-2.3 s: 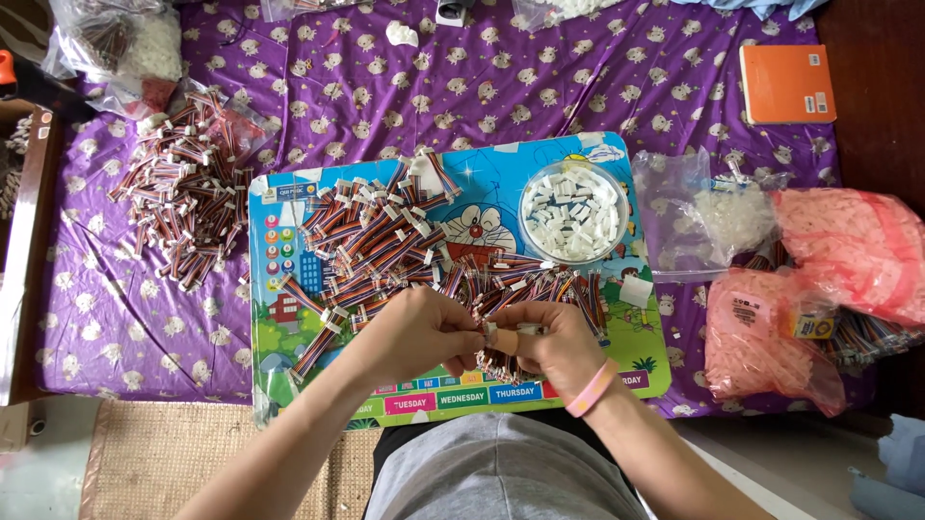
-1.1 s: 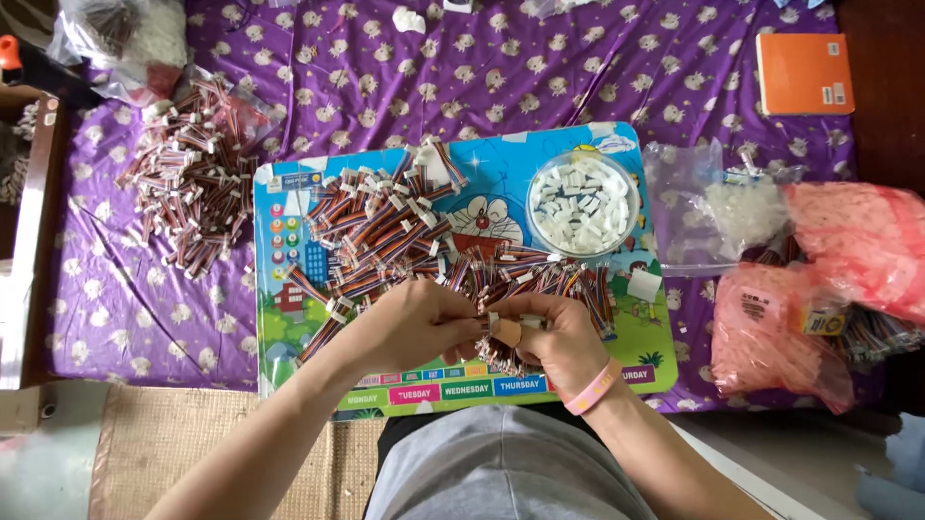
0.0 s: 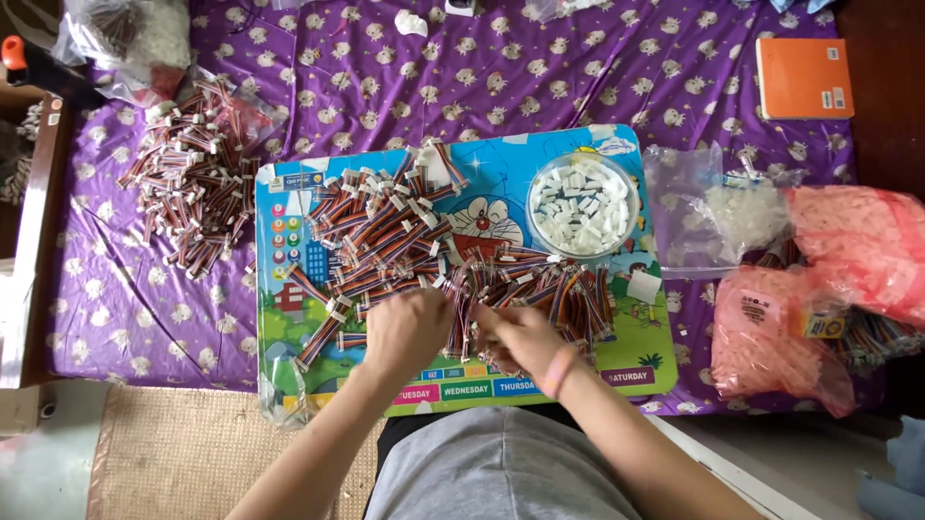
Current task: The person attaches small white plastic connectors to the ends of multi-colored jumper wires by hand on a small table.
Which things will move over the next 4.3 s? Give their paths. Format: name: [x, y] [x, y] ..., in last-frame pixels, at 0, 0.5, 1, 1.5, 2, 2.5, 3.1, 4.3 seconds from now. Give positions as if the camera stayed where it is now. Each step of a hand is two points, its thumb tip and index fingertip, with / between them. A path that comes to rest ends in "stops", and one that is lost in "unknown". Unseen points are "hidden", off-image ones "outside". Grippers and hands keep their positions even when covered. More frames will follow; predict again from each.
multi-colored jumper wire: [460, 300] [479, 280] [479, 355] [478, 320] [485, 329] [494, 329] [503, 327] [416, 379]
small white plastic connector: hidden hidden hidden hidden [498, 305] [506, 317] [515, 320] [479, 370]
left hand: [447, 311]/[440, 320] [494, 309]/[500, 311] [504, 322]/[514, 338] [489, 324]/[493, 336] [494, 336]/[498, 351] [503, 335]/[507, 348] [517, 341]/[514, 361] [452, 388]/[457, 399]
right hand: [485, 321]/[475, 325] [477, 339]/[470, 330] [499, 299]/[486, 303] [517, 316]/[491, 297] [508, 311]/[491, 297] [511, 317]/[503, 306] [519, 330]/[509, 321] [487, 382]/[472, 351]

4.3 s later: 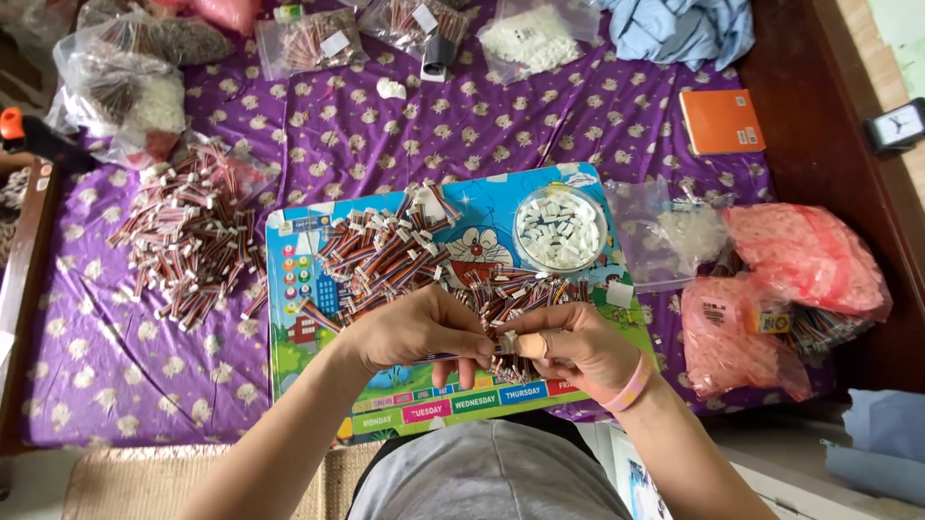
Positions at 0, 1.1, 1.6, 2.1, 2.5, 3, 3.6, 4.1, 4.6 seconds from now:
multi-colored jumper wire: [460, 354] [488, 357] [515, 344] [507, 337] [491, 333] [496, 337] [506, 339] [493, 337] hidden
small white plastic connector: [507, 344] [530, 345] [530, 341] [521, 335] [519, 324] [518, 330] [520, 333] [503, 332] hidden
left hand: [492, 354]/[495, 364] [524, 360]/[525, 360] [525, 354]/[526, 357] [515, 337]/[518, 341] [511, 313]/[517, 339] [517, 317]/[517, 336] [510, 337]/[516, 354] [497, 334]/[500, 350] [457, 352]/[439, 352]
right hand: [516, 352]/[500, 330] [534, 350]/[523, 331] [538, 343]/[529, 332] [518, 338]/[514, 330] [520, 329]/[515, 318] [521, 333]/[514, 323] [515, 332]/[513, 327] [507, 332]/[499, 326] [527, 304]/[515, 316]

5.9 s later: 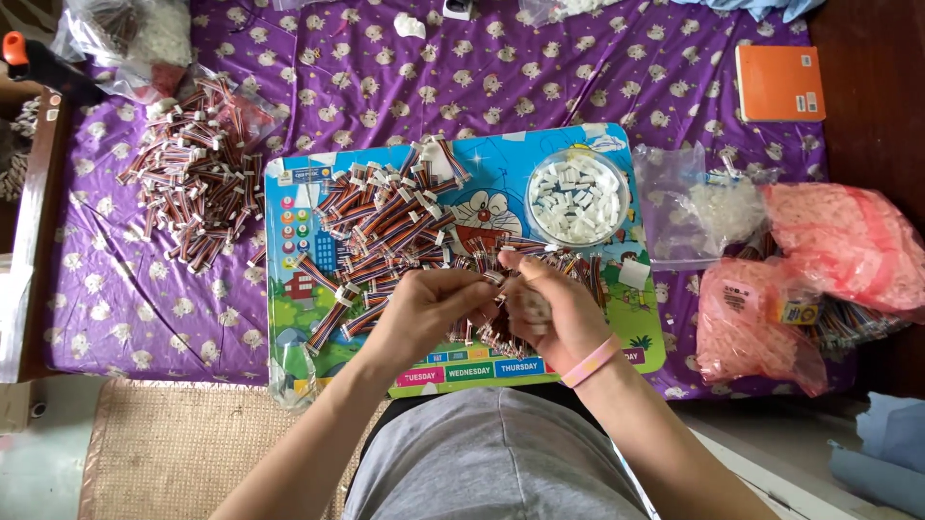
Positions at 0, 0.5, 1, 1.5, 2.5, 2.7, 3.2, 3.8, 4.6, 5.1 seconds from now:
multi-colored jumper wire: [488, 300] [485, 313] [490, 319] [485, 307] [456, 333] [454, 333] [456, 341] [457, 349] [475, 339] [479, 325]
small white plastic connector: hidden [500, 304] [503, 311] [500, 301] [497, 323] [497, 321] [496, 330] [494, 337] [495, 335] [492, 320]
left hand: [489, 288]/[498, 293] [493, 318]/[500, 327] [488, 328]/[498, 331] [486, 313]/[496, 316] [479, 336]/[484, 341] [479, 334]/[482, 342] [478, 346]/[481, 350] [477, 354]/[479, 360] [478, 348]/[480, 354] [486, 336]/[491, 345]
right hand: [523, 263]/[500, 263] [508, 304]/[495, 288] [505, 306]/[490, 292] [503, 311]/[495, 298] [507, 327]/[494, 310] [505, 329]/[492, 309] [503, 337]/[492, 315] [497, 342]/[491, 324] [495, 337]/[493, 321] [489, 322]/[488, 310]

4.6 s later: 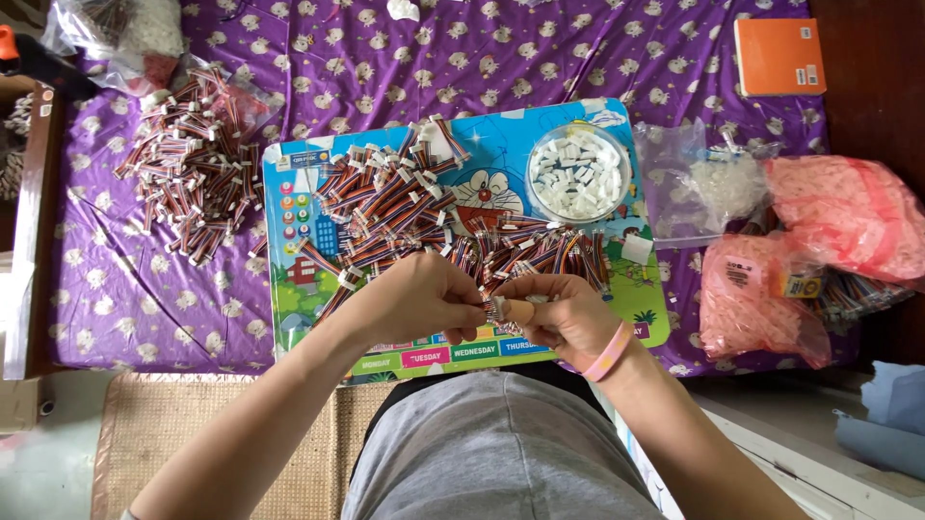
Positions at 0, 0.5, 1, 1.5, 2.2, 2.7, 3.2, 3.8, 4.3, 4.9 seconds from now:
multi-colored jumper wire: hidden hidden hidden hidden [495, 281] [490, 255] [477, 273] [481, 312] [498, 267] [504, 299]
small white plastic connector: [499, 306] [496, 292] [488, 290] hidden hidden hidden hidden hidden hidden hidden
left hand: [483, 316]/[485, 323] [491, 305]/[495, 315] [471, 286]/[478, 301] [419, 279]/[415, 281] [484, 287]/[475, 283] [513, 275]/[521, 289] [492, 261]/[486, 284] [523, 278]/[510, 307] [502, 266]/[505, 277] [505, 308]/[513, 313]
right hand: [499, 308]/[496, 293] [493, 294]/[492, 282] [483, 291]/[485, 278] [543, 234]/[526, 248] [485, 297]/[479, 308] [483, 306]/[486, 306] [479, 316]/[486, 320] [490, 252]/[483, 259] [505, 240]/[496, 246] [505, 261]/[493, 247]

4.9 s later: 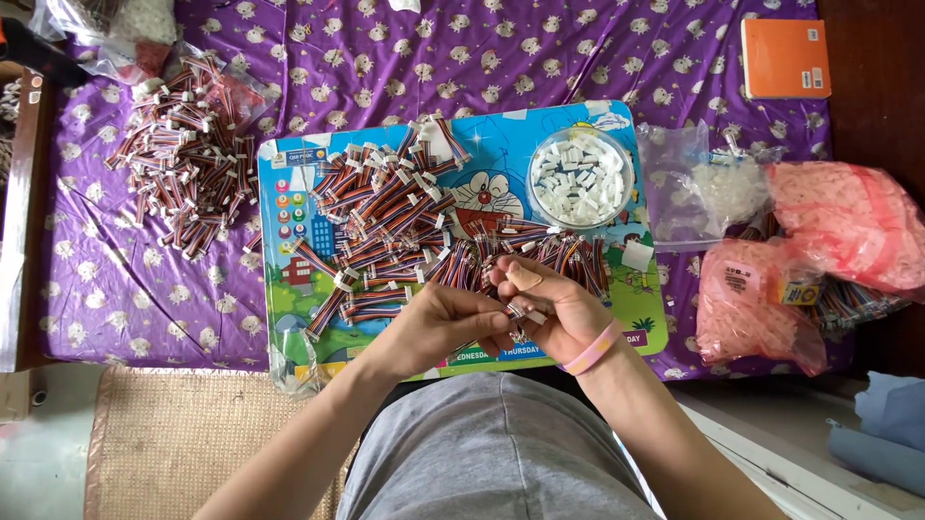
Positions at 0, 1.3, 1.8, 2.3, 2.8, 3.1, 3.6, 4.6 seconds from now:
multi-colored jumper wire: [506, 312] [465, 326] [484, 312] [471, 316] [469, 317] [486, 304] [483, 310] [485, 297]
left hand: [506, 323]/[515, 328] [492, 327]/[494, 331] [492, 318]/[494, 327] [495, 301]/[500, 327] [486, 296]/[492, 310] [491, 312]/[497, 325] [480, 308]/[487, 316] [487, 298]/[477, 311]
right hand: [508, 272]/[496, 257] [510, 318]/[499, 296] [494, 312]/[497, 300] [504, 303]/[500, 287] [504, 308]/[500, 292] [507, 305]/[502, 289] [492, 308]/[496, 301] [497, 304]/[494, 291]

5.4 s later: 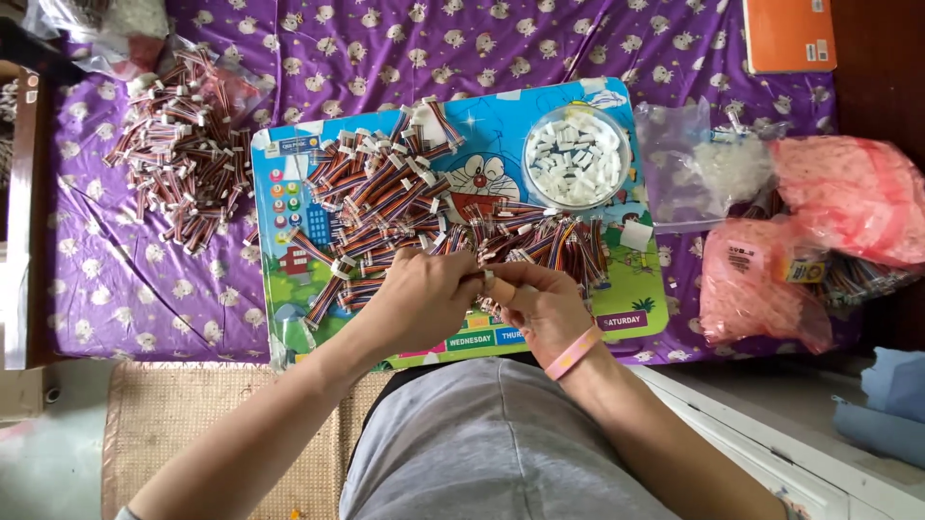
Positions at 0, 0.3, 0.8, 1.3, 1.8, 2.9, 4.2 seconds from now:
multi-colored jumper wire: hidden hidden hidden hidden hidden [546, 229] [579, 284]
left hand: [478, 286]/[471, 294] [488, 285]/[475, 269] [474, 288]/[462, 291] [471, 285]/[465, 294] [468, 298]/[465, 295] [550, 246]/[531, 236] [630, 271]/[615, 299]
right hand: [484, 282]/[484, 268] [499, 279]/[496, 263] [495, 282]/[490, 266] [489, 284]/[486, 269] [489, 293]/[482, 277] [609, 270]/[590, 275] [612, 241]/[602, 271]

